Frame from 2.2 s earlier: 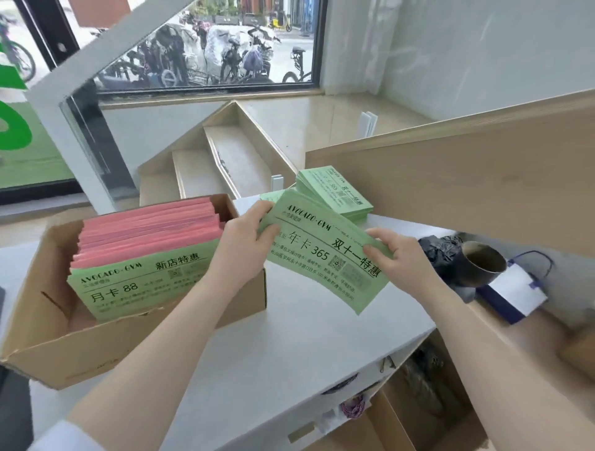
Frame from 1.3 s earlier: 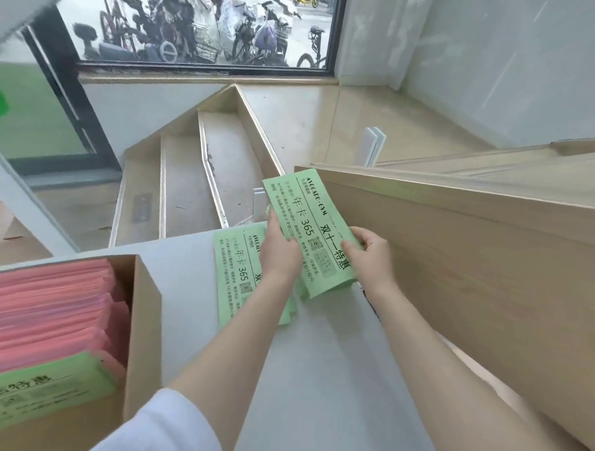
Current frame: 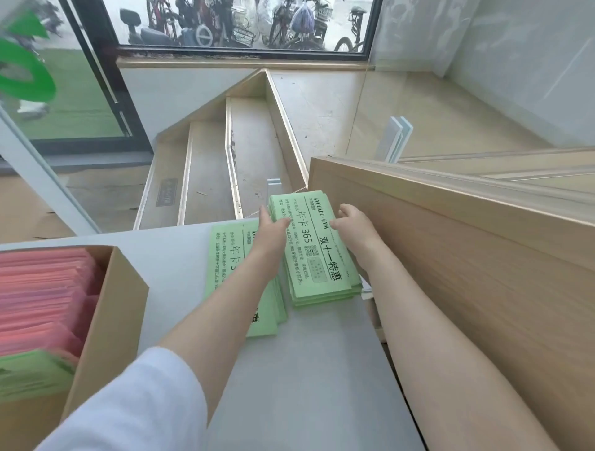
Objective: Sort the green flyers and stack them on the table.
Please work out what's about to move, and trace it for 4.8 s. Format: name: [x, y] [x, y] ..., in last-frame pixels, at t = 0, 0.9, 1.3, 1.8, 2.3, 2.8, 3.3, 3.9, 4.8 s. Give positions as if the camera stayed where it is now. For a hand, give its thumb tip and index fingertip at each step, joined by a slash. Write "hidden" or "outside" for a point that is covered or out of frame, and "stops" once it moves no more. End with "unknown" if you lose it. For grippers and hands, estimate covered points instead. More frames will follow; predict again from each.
green 88 flyer bundle: [23, 377] [23, 377] [23, 377] outside [5, 374] outside [13, 385] outside outside
left hand: [286, 220]/[276, 209] [205, 229]/[214, 209] outside outside outside outside outside unknown
right hand: [332, 223]/[341, 204] [239, 224]/[222, 217] outside outside outside outside [0, 399]/outside outside outside

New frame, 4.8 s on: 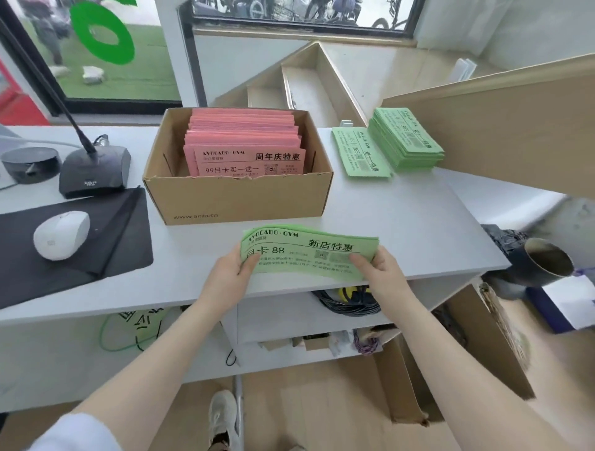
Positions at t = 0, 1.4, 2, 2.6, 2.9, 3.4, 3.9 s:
green 88 flyer bundle: [310, 253] [364, 136] [362, 152] [362, 150] [363, 147] [356, 155] [359, 148]
left hand: [258, 250]/[265, 240] [351, 145]/[343, 125] [359, 164]/[345, 154] [356, 164]/[342, 150] [348, 126]/[339, 119] [335, 121]/[341, 115] [369, 109]/[371, 105]
right hand: [349, 253]/[344, 241] [383, 153]/[382, 144] [364, 175]/[383, 156] [375, 174]/[382, 157] [375, 136]/[370, 132] [368, 135]/[363, 130] [372, 132]/[364, 125]

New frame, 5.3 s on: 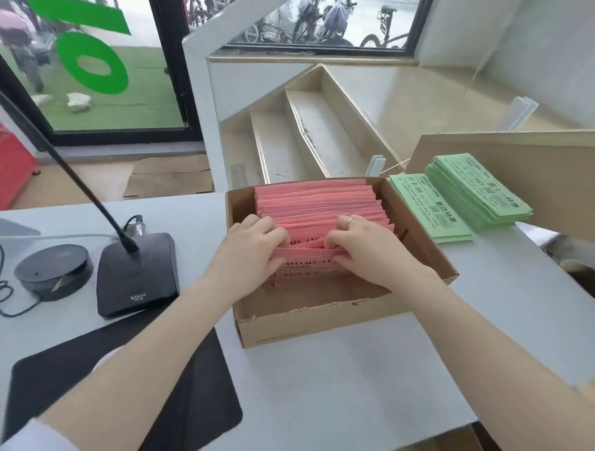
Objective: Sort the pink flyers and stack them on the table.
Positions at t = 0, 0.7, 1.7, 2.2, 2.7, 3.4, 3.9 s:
pink anniversary flyer bundle: [307, 260] [320, 249] [401, 409] [408, 377] [436, 332] [540, 294] [539, 280]
left hand: [278, 265]/[280, 249] [286, 247]/[284, 238] [336, 433]/[339, 411] [344, 395]/[347, 374] [376, 361]/[395, 338] [496, 266]/[498, 254] [509, 226]/[475, 226]
right hand: [334, 250]/[326, 240] [363, 229]/[358, 218] [474, 401]/[465, 366] [458, 382]/[468, 359] [479, 333]/[475, 312] [575, 293]/[582, 276] [566, 282]/[575, 290]

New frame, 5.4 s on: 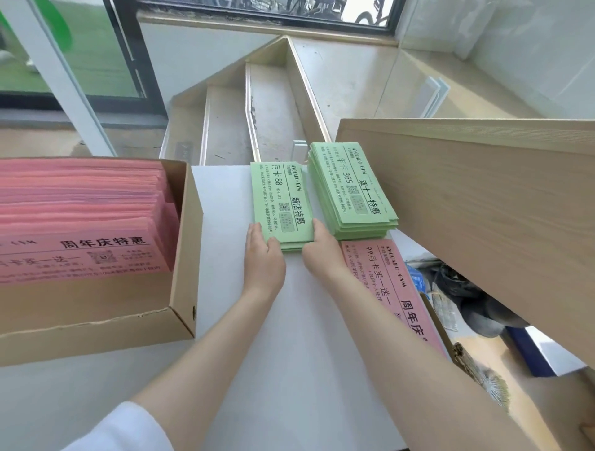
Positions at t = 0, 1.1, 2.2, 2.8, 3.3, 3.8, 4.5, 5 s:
pink anniversary flyer bundle: [70, 253] [70, 253] [23, 259] outside [6, 434] [58, 434] [324, 370] [394, 311]
left hand: [268, 238]/[257, 220] [3, 231]/[36, 218] outside outside outside outside [258, 360]/[258, 313] [366, 303]/[383, 283]
right hand: [311, 251]/[300, 225] [125, 226]/[95, 220] [26, 240]/[44, 231] outside/[22, 448] outside outside/[130, 414] [339, 390]/[338, 361] [416, 301]/[415, 285]

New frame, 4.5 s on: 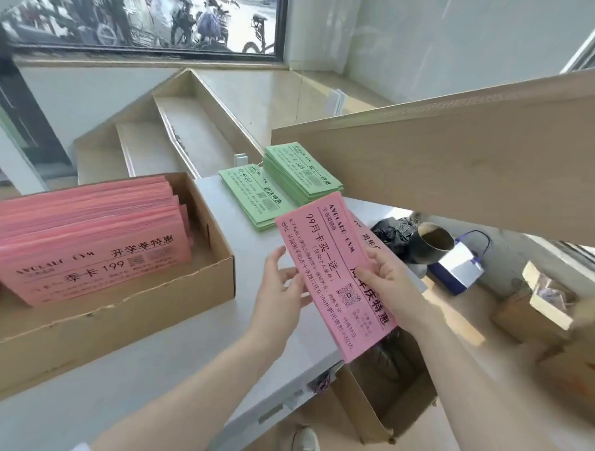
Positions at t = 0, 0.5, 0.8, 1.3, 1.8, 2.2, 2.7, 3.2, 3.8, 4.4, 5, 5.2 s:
pink anniversary flyer bundle: [337, 274] [362, 240] [357, 241] [359, 239] [358, 239] stops
pink 199 flyer bundle: [98, 262] [98, 262] [98, 262] [98, 262] [98, 262] [98, 262] [98, 262] [138, 283] [139, 302] [116, 313] [112, 289] [108, 269]
left hand: [304, 264]/[292, 242] [344, 236]/[351, 220] [343, 231]/[343, 220] [357, 239]/[346, 221] [352, 242]/[326, 222] [267, 230]/[279, 217] [25, 264]/[38, 247] [107, 294]/[109, 276] [87, 246]/[135, 229] [94, 269]/[118, 253] [66, 302]/[84, 271] [77, 269]/[81, 266]
right hand: [353, 269]/[346, 255] [372, 227]/[368, 220] [366, 228]/[361, 232] [367, 229]/[354, 220] [360, 222]/[352, 204] [286, 232]/[275, 232] [109, 265]/[104, 259] [160, 253]/[146, 221] [178, 287]/[189, 288] [129, 282]/[144, 280] [119, 251]/[110, 261] [109, 197]/[141, 232]

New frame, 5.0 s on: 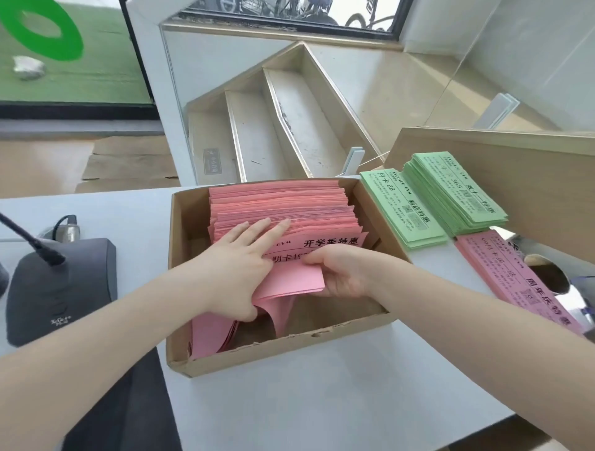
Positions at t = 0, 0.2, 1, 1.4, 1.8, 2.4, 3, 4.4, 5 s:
pink 199 flyer bundle: [274, 284] [278, 266] [287, 274] [288, 265] [285, 269] [281, 271] [332, 349] [320, 413] [444, 390]
left hand: [263, 300]/[269, 268] [277, 272]/[269, 264] [263, 266]/[267, 237] [248, 268]/[245, 251] [238, 272]/[240, 265] [257, 254]/[256, 238] [247, 376]/[250, 368] [239, 445]/[246, 437] [413, 360]/[433, 341]
right hand: [300, 256]/[289, 263] [317, 208]/[328, 244] [320, 247]/[312, 248] [327, 246]/[320, 230] [331, 256]/[315, 252] [328, 262]/[346, 256] [430, 337]/[443, 332] [391, 423]/[393, 423] [521, 415]/[508, 398]

